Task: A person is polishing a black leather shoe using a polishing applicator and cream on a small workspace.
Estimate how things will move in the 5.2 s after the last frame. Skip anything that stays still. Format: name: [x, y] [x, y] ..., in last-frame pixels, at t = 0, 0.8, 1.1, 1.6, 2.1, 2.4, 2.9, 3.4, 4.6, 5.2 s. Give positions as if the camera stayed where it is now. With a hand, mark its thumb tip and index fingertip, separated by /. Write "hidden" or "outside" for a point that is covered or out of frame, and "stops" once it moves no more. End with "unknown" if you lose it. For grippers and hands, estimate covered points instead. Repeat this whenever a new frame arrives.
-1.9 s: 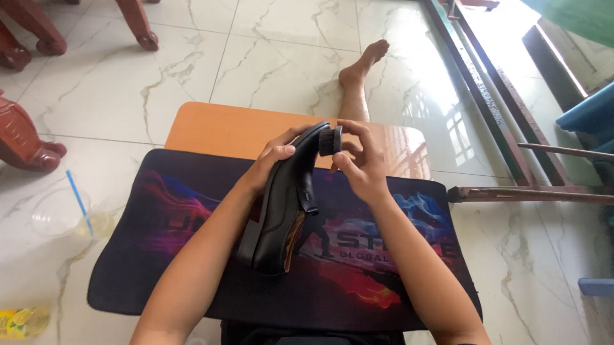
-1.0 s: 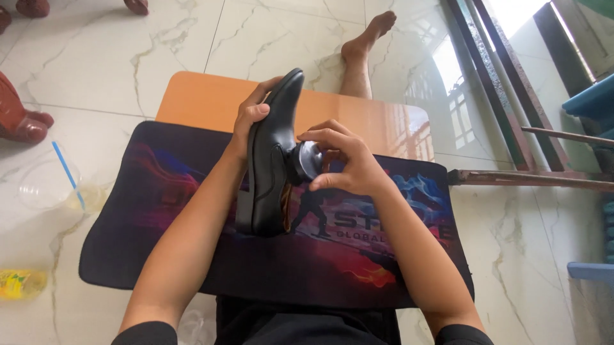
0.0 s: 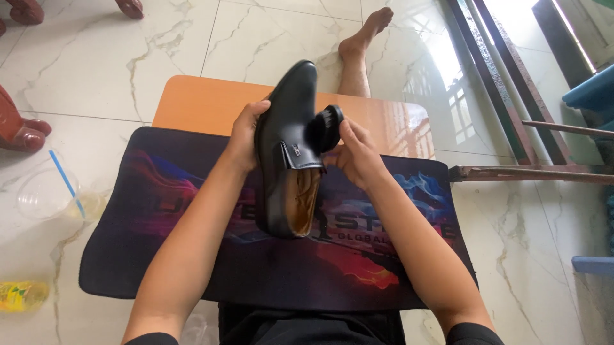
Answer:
black leather shoe: [288, 151] [270, 177] [268, 176] [269, 159] [279, 150] [278, 150] [278, 153] [275, 161] [274, 170] [273, 170]
small black polishing brush: [326, 127] [319, 125] [319, 125] [283, 169] [284, 158] [268, 186] [253, 214] [257, 204] [278, 169] [243, 227]
left hand: [267, 99]/[283, 87] [285, 114]/[302, 117] [280, 125]/[295, 116] [279, 120]/[296, 114] [279, 107]/[285, 94] [276, 97]/[289, 115] [287, 104]/[295, 122] [291, 117]/[298, 112] [309, 114]/[308, 120] [292, 115]/[299, 117]
right hand: [344, 122]/[327, 112] [301, 153]/[318, 96] [304, 157]/[317, 96] [268, 198]/[284, 141] [272, 180]/[284, 130] [264, 209]/[259, 154] [258, 245]/[239, 186] [262, 229]/[245, 174] [271, 200]/[271, 142] [241, 266]/[218, 246]

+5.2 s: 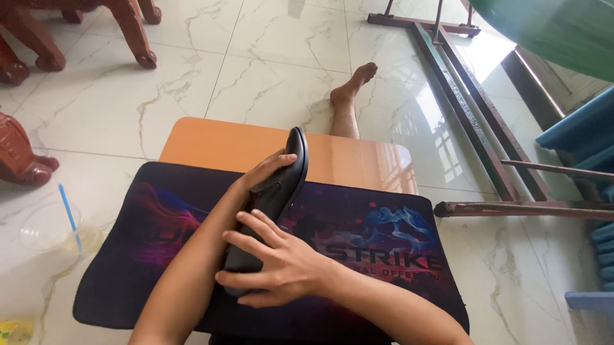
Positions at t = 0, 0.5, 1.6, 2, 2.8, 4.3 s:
black leather shoe: [272, 206] [270, 202] [257, 221] [256, 228] [265, 224] [290, 213]
small black polishing brush: [245, 257] [261, 226] [294, 190] [308, 192] [319, 179] [317, 167]
left hand: [291, 157]/[296, 159] [290, 160]/[292, 165] [284, 176]/[297, 159] [288, 189]/[302, 168] [297, 183]/[308, 171] [296, 159]/[300, 153]
right hand: [241, 295]/[221, 274] [248, 245]/[242, 213] [283, 218]/[286, 169] [301, 220]/[295, 174] [306, 204]/[307, 160] [307, 174]/[324, 147]

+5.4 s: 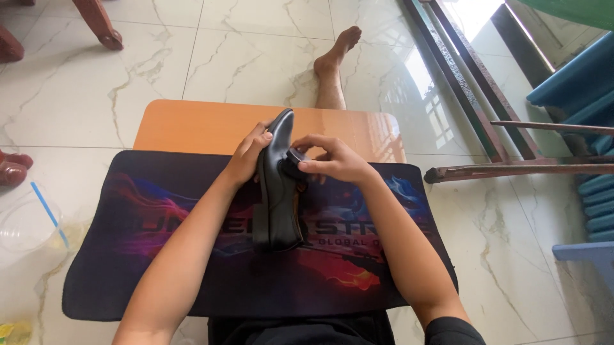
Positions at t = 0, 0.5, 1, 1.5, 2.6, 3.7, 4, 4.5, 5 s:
small black polishing brush: [294, 164] [300, 173] [299, 171] [297, 171] [299, 175] [305, 138] [302, 136] [300, 137] [281, 157]
left hand: [268, 132]/[278, 124] [268, 134]/[276, 124] [270, 133]/[279, 123] [263, 135]/[276, 125] [269, 135]/[278, 127] [273, 139]/[283, 130] [272, 143]/[284, 124] [281, 141]/[286, 124] [273, 138]/[281, 122]
right hand: [300, 165]/[293, 146] [314, 176]/[295, 152] [309, 168]/[297, 159] [307, 170]/[294, 155] [307, 175]/[295, 162] [297, 143]/[309, 119] [290, 145]/[306, 114] [289, 150]/[306, 117] [269, 188]/[271, 133]

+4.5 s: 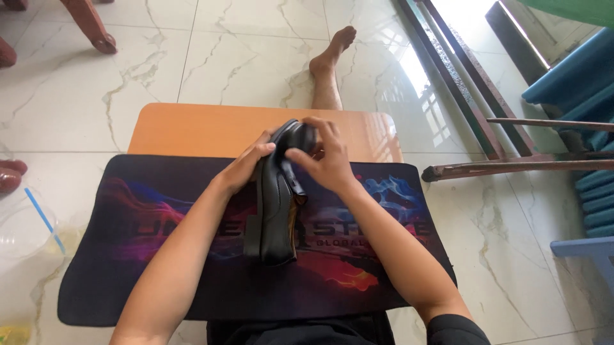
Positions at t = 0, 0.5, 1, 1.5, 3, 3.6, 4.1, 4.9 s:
black leather shoe: [274, 195] [271, 195] [271, 196] [268, 196] [260, 196] [259, 187] stops
small black polishing brush: [299, 139] [280, 159] [293, 142] [281, 163] [279, 184] [283, 167] [279, 165] [279, 163]
left hand: [280, 143]/[286, 126] [273, 140]/[281, 124] [283, 138]/[281, 124] [280, 137]/[286, 126] [268, 139]/[276, 126] [258, 133]/[265, 124] [255, 131]/[263, 122] [260, 133]/[267, 124]
right hand: [289, 152]/[305, 119] [269, 191]/[270, 136] [282, 162]/[294, 120] [269, 196]/[268, 141] [273, 219]/[263, 164] [278, 179]/[280, 147] [281, 172]/[276, 144] [278, 170]/[279, 141]

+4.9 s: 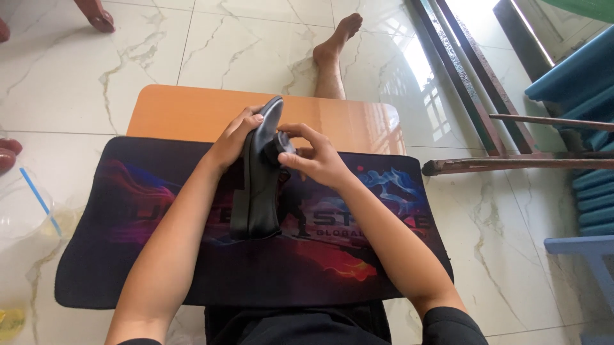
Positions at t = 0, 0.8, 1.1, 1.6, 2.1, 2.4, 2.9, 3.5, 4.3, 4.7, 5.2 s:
black leather shoe: [259, 172] [260, 174] [260, 173] [260, 172] [286, 179] [287, 183] [292, 173] stops
small black polishing brush: [280, 149] [282, 150] [280, 149] [282, 150] [304, 119] [299, 122] [305, 112] [303, 118] [300, 125] [299, 122] [303, 115]
left hand: [262, 118]/[269, 109] [264, 117]/[272, 109] [263, 118]/[271, 109] [263, 116]/[271, 109] [282, 128]/[287, 104] [282, 126]/[289, 104] [288, 111]/[295, 97] [284, 115]/[292, 100] [285, 114]/[292, 98] [283, 113]/[291, 98] [287, 115]/[293, 99]
right hand: [279, 156]/[281, 127] [280, 162]/[281, 129] [284, 155]/[283, 126] [284, 152]/[285, 129] [295, 129]/[310, 101] [290, 134]/[308, 99] [299, 116]/[313, 94] [298, 122]/[309, 101] [288, 137]/[298, 103] [288, 132]/[301, 101] [300, 119]/[309, 104]

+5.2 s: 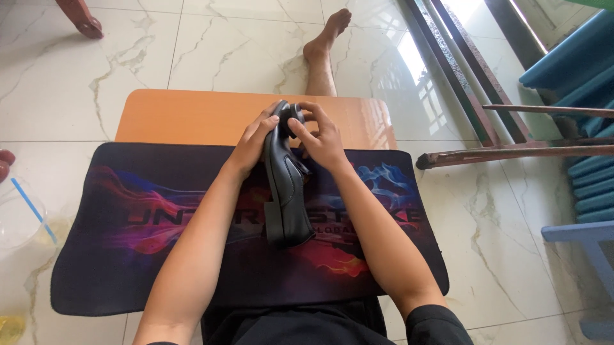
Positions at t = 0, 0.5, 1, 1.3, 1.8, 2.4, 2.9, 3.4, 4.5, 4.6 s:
black leather shoe: [285, 177] [288, 178] [286, 178] [285, 177] [274, 182] [259, 186] stops
small black polishing brush: [294, 117] [290, 124] [294, 118] [292, 126] [287, 134] [274, 146] [268, 190] [272, 162] [266, 188] [266, 200]
left hand: [278, 118]/[283, 102] [273, 117]/[285, 103] [276, 119]/[281, 101] [276, 118]/[285, 103] [278, 117]/[288, 107] [269, 117]/[276, 112] [278, 121]/[290, 125] [276, 120]/[289, 124] [279, 124]/[286, 138] [281, 124]/[288, 140]
right hand: [291, 121]/[300, 105] [276, 141]/[287, 99] [290, 125]/[298, 103] [284, 135]/[290, 108] [269, 153]/[283, 109] [255, 180]/[260, 121] [270, 233]/[246, 178] [263, 202]/[257, 143] [262, 233]/[241, 179] [273, 242]/[243, 191]

